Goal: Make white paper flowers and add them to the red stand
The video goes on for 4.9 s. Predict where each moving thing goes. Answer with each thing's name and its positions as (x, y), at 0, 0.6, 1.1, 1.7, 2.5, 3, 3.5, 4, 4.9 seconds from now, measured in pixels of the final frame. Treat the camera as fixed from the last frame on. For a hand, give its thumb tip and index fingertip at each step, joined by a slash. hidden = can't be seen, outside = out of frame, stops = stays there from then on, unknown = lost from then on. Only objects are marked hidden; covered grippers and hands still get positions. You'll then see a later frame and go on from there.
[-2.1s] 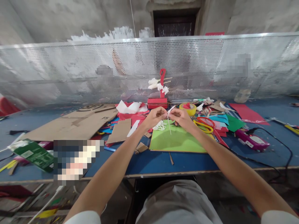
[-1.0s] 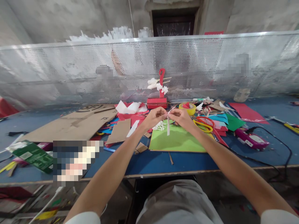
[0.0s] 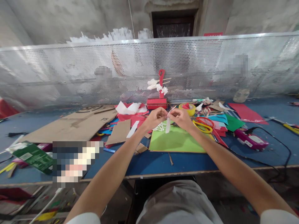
white paper strip: (168, 120) (168, 119) (168, 116) (168, 114) (166, 115) (165, 114) (168, 114) (177, 104) (162, 112)
left hand: (169, 117)/(167, 115) (169, 117)/(166, 114) (167, 117)/(165, 113) (168, 116)/(166, 114) (163, 118)/(164, 116) (155, 115)/(157, 112) (153, 114)/(155, 111) (152, 108)/(153, 108) (165, 112)/(163, 112)
right hand: (169, 115)/(169, 117) (170, 115)/(169, 117) (170, 115)/(171, 118) (169, 116)/(170, 118) (170, 118)/(171, 116) (175, 115)/(175, 112) (177, 112)/(178, 110) (182, 108)/(182, 107) (169, 118)/(168, 113)

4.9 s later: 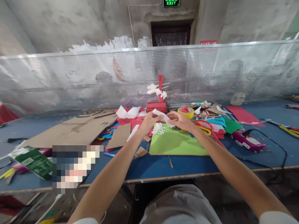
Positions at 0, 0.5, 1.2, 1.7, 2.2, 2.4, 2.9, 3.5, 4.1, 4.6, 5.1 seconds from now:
white paper strip: (162, 116) (162, 118) (169, 122) (167, 122) (169, 120) (169, 119) (170, 119) (167, 119) (163, 120) stops
left hand: (164, 116)/(162, 116) (165, 119)/(163, 117) (167, 123)/(166, 124) (168, 127)/(166, 126) (168, 125)/(167, 122) (169, 125)/(167, 120) (169, 124)/(170, 122) (167, 119)/(165, 117) (164, 117)/(165, 114) (164, 117)/(163, 115) (162, 119)/(165, 116)
right hand: (168, 121)/(167, 116) (167, 120)/(167, 121) (169, 125)/(166, 123) (168, 124)/(167, 123) (169, 120)/(169, 119) (170, 119)/(170, 118) (170, 118)/(171, 117) (169, 118)/(169, 115) (166, 123)/(167, 122) stops

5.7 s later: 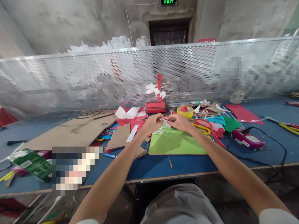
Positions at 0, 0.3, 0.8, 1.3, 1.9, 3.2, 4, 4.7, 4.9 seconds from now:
left hand: (161, 121)/(164, 120) (163, 120)/(164, 121) (165, 119)/(164, 120) (165, 117)/(164, 119) (165, 117)/(164, 119) (166, 116)/(165, 117) (166, 116)/(166, 117) (167, 118)/(164, 118) (167, 118)/(164, 118)
right hand: (167, 123)/(166, 123) (166, 124)/(165, 119) (165, 123)/(162, 120) (169, 120)/(163, 119) (169, 119)/(165, 118) (168, 115)/(168, 116) (168, 114)/(169, 118) (166, 117)/(166, 118) (166, 116)/(167, 119)

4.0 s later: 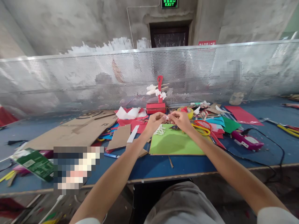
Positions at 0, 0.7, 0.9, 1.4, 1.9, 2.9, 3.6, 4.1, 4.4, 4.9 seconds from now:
left hand: (167, 117)/(167, 118) (167, 119)/(165, 118) (167, 119)/(165, 119) (168, 118)/(165, 119) (168, 119)/(166, 120) (167, 120)/(165, 122) stops
right hand: (169, 115)/(170, 119) (166, 118)/(167, 119) (167, 117)/(167, 119) (166, 120)/(165, 119) (167, 119)/(166, 119) (169, 117)/(170, 119) (166, 121)/(166, 121) (167, 120)/(166, 121) (168, 119)/(167, 120) (168, 118)/(173, 124)

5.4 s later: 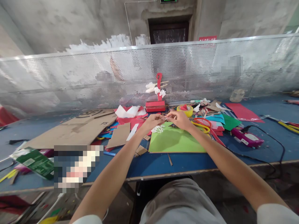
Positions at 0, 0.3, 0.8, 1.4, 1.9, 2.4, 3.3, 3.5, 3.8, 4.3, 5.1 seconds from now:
white paper strip: (165, 118) (165, 117) (165, 118) (165, 118) (165, 118) (165, 117) (160, 123) (161, 124) (160, 123) (160, 126) hidden
left hand: (166, 120)/(165, 121) (166, 120)/(164, 122) (166, 121)/(165, 122) (165, 121)/(164, 123) (166, 122)/(164, 123) (156, 127)/(156, 126) (160, 127)/(160, 128) (160, 127)/(159, 127) (159, 126)/(159, 127) (156, 128)/(157, 129) (136, 129)/(137, 124)
right hand: (166, 118)/(166, 119) (167, 117)/(168, 121) (166, 120)/(166, 120) (166, 118)/(167, 122) (165, 120)/(171, 126) (166, 117)/(169, 124) (163, 125)/(161, 126) (163, 124)/(162, 124) (162, 124)/(163, 126) (163, 128)/(166, 132) (166, 123)/(168, 127)

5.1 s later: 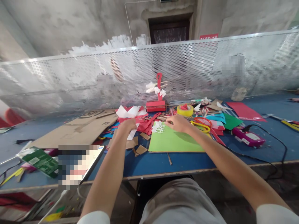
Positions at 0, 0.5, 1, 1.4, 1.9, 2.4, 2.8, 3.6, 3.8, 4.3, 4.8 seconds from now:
wide white paper strip: (132, 134) (153, 117) (163, 118) stops
left hand: (137, 129)/(137, 124) (153, 112)/(151, 106) (164, 117)/(161, 117) (166, 118)/(165, 118) (165, 118)/(163, 119) (164, 119)/(164, 119) (165, 119)/(164, 120) stops
right hand: (166, 123)/(168, 126) (164, 120)/(163, 121) (165, 118)/(165, 117) (165, 117)/(168, 116) (166, 117)/(168, 115) (166, 117)/(168, 115) (166, 118)/(167, 117) stops

